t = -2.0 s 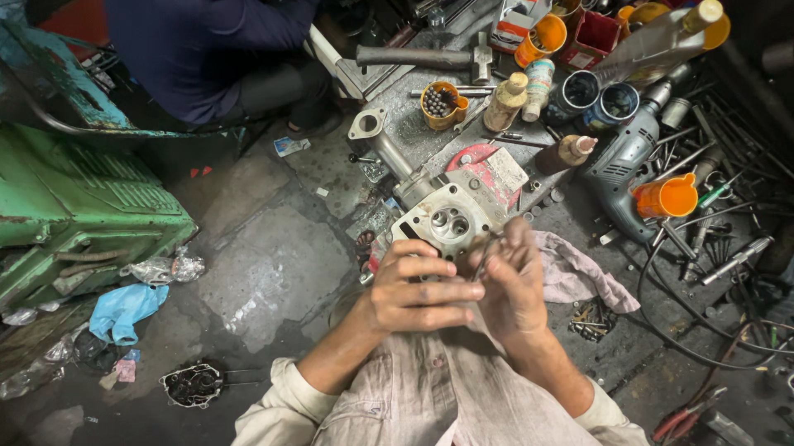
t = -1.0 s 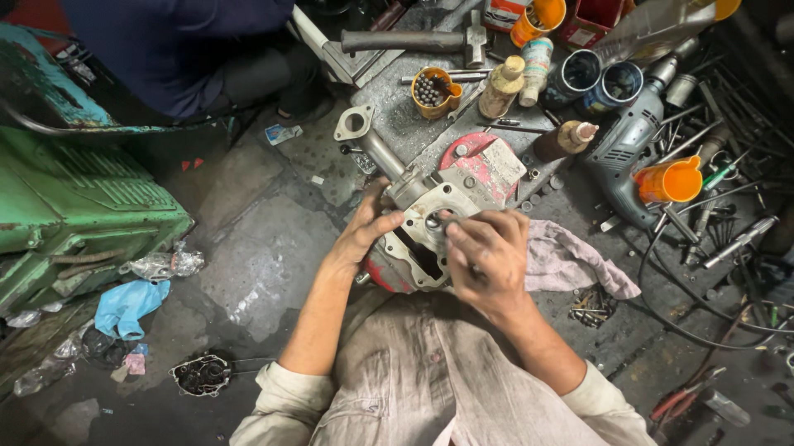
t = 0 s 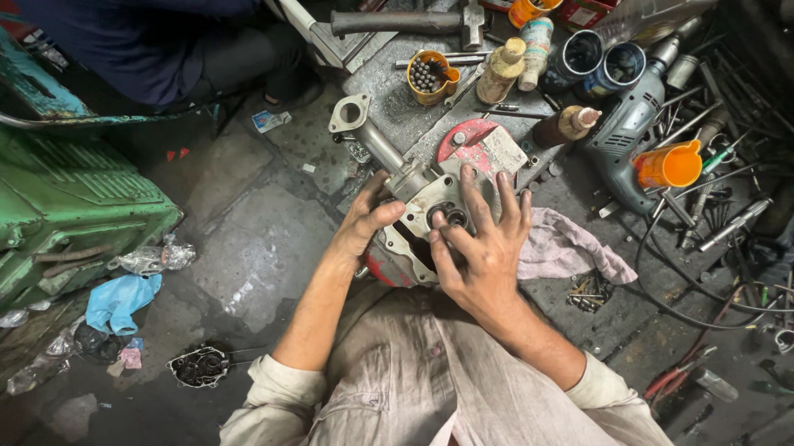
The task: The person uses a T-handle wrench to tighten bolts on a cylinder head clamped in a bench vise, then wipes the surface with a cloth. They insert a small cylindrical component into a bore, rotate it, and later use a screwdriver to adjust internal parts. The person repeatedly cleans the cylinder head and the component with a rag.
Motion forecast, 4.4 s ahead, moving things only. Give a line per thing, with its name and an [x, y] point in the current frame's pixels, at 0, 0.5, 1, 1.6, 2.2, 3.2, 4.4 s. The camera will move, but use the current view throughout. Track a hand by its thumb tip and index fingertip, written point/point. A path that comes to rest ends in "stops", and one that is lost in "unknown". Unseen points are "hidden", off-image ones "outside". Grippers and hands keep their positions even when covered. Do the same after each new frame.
right hand: [434, 235]/[435, 226] [432, 232]/[435, 222] [442, 232]/[447, 230] [433, 233]/[447, 244] [428, 229]/[438, 231] [417, 234]/[438, 226] [413, 237]/[439, 223]

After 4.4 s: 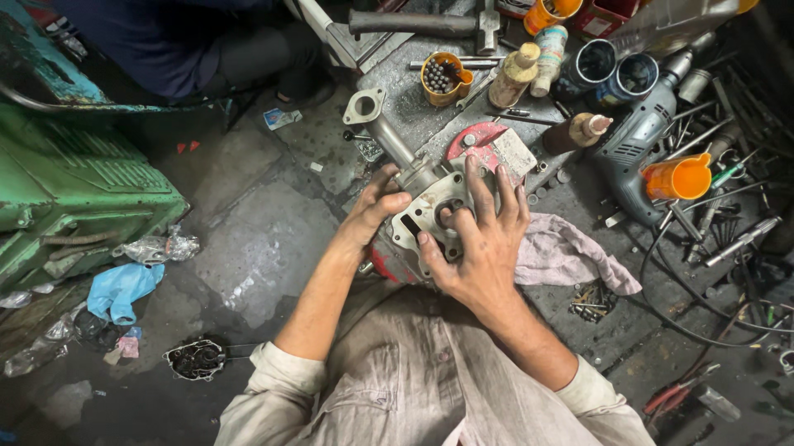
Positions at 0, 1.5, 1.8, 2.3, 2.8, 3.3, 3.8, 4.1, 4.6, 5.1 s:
right hand: [421, 234]/[447, 221] [428, 230]/[450, 224] [427, 227]/[451, 221] [423, 230]/[451, 221] [438, 222]/[457, 223] [419, 230]/[449, 223] [438, 234]/[454, 226] [443, 230]/[452, 223] [449, 244]/[451, 229] [445, 234]/[449, 224]

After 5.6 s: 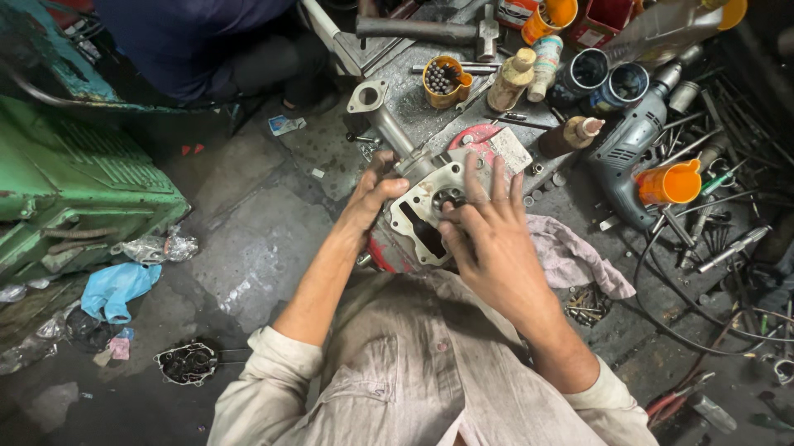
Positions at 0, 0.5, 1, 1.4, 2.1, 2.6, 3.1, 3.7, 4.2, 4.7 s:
pink cloth rag: [571, 256] [571, 256] [571, 256] [571, 256] [571, 256] [571, 256] [571, 256] [571, 256] [571, 256] [538, 258]
left hand: [402, 185]/[405, 159] [399, 179]/[397, 150] [401, 179]/[401, 155] [398, 186]/[400, 165] [388, 220]/[369, 205] [386, 228]/[362, 219] [376, 240]/[353, 242] [367, 226]/[333, 215] [379, 227]/[344, 218] [528, 277]/[518, 250]
right hand: [441, 229]/[447, 215] [422, 201]/[430, 166] [723, 162]/[765, 120] [582, 203]/[580, 198] [569, 185]/[570, 178] [563, 188]/[575, 176] [509, 296]/[541, 262] [502, 260]/[516, 246] [530, 244]/[535, 238] [553, 275]/[560, 276]

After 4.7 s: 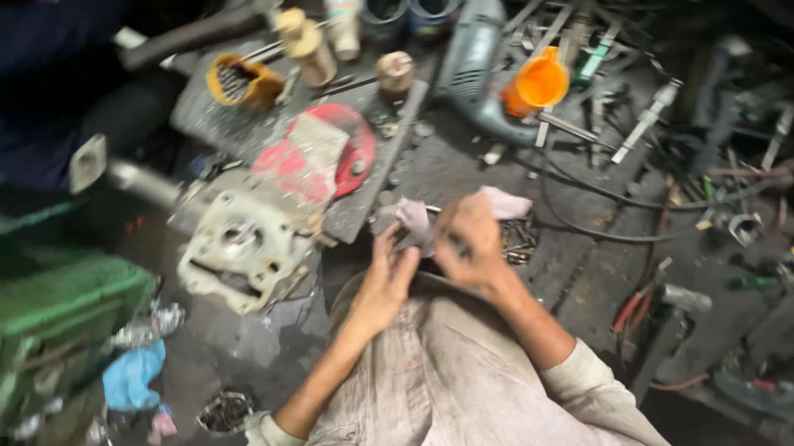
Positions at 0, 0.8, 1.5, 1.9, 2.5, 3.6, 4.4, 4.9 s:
pink cloth rag: [424, 221] [424, 160] stops
steel T-handle wrench: [568, 128] [568, 128] [562, 126] [547, 140] [509, 177] [308, 257] [335, 250] [327, 255]
left hand: [412, 250]/[399, 221] [454, 187]/[452, 158] [458, 231]/[459, 217] [476, 248]/[477, 235] [490, 282]/[497, 253] [273, 350]/[275, 339] [254, 270]/[212, 270] [225, 272]/[191, 268]
right hand: [439, 236]/[442, 236] [585, 196]/[588, 183] [559, 135]/[564, 124] [741, 191]/[772, 172] [516, 217]/[504, 145] [326, 272]/[278, 231] [351, 270]/[339, 250] [328, 220]/[337, 208]

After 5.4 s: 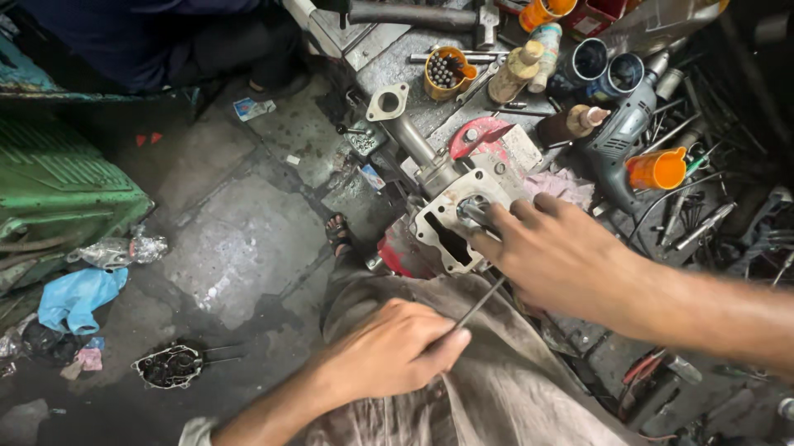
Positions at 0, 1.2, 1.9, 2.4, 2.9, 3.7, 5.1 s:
steel T-handle wrench: [494, 232] [504, 232] [516, 235] [525, 237] [483, 217] [510, 235] [548, 256]
left hand: [469, 334]/[445, 324] [511, 300]/[467, 295] [549, 210]/[559, 155] [602, 206]/[525, 200] [450, 331]/[426, 260] [625, 187]/[547, 187] [672, 152]/[657, 142]
right hand: [524, 276]/[483, 230] [573, 265]/[561, 214] [515, 265]/[504, 247] [608, 240]/[623, 190] [520, 287]/[485, 238] [607, 235]/[622, 191] [665, 302]/[640, 291]

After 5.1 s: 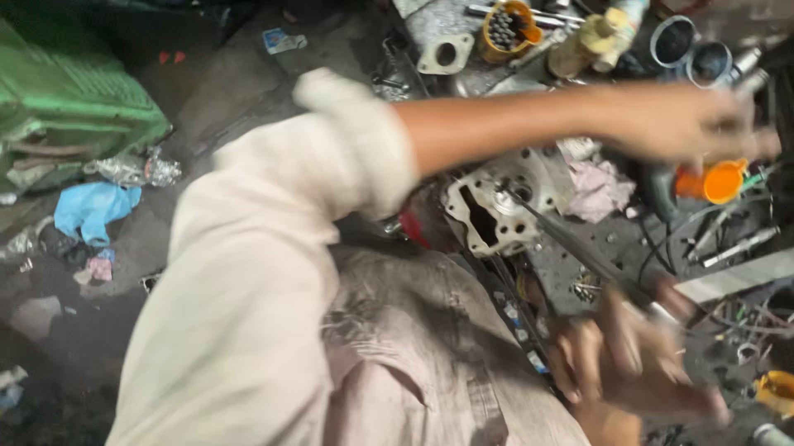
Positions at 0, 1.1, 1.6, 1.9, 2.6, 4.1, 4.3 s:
pink cloth rag: [598, 188] [598, 188] [610, 234] [625, 246] [499, 192] [507, 246] [542, 252]
steel T-handle wrench: [589, 258] [692, 291] stops
left hand: [743, 165]/[725, 151] [366, 189]/[359, 178] [374, 187]/[373, 177] [372, 192]/[370, 182] [361, 187]/[362, 165] [383, 194]/[383, 196] [377, 191]/[378, 193]
right hand: [703, 327]/[678, 311] [647, 218]/[646, 207] [576, 257]/[585, 234] [622, 253]/[631, 227] [525, 244]/[500, 204] [544, 264]/[534, 222] [564, 264]/[569, 231]

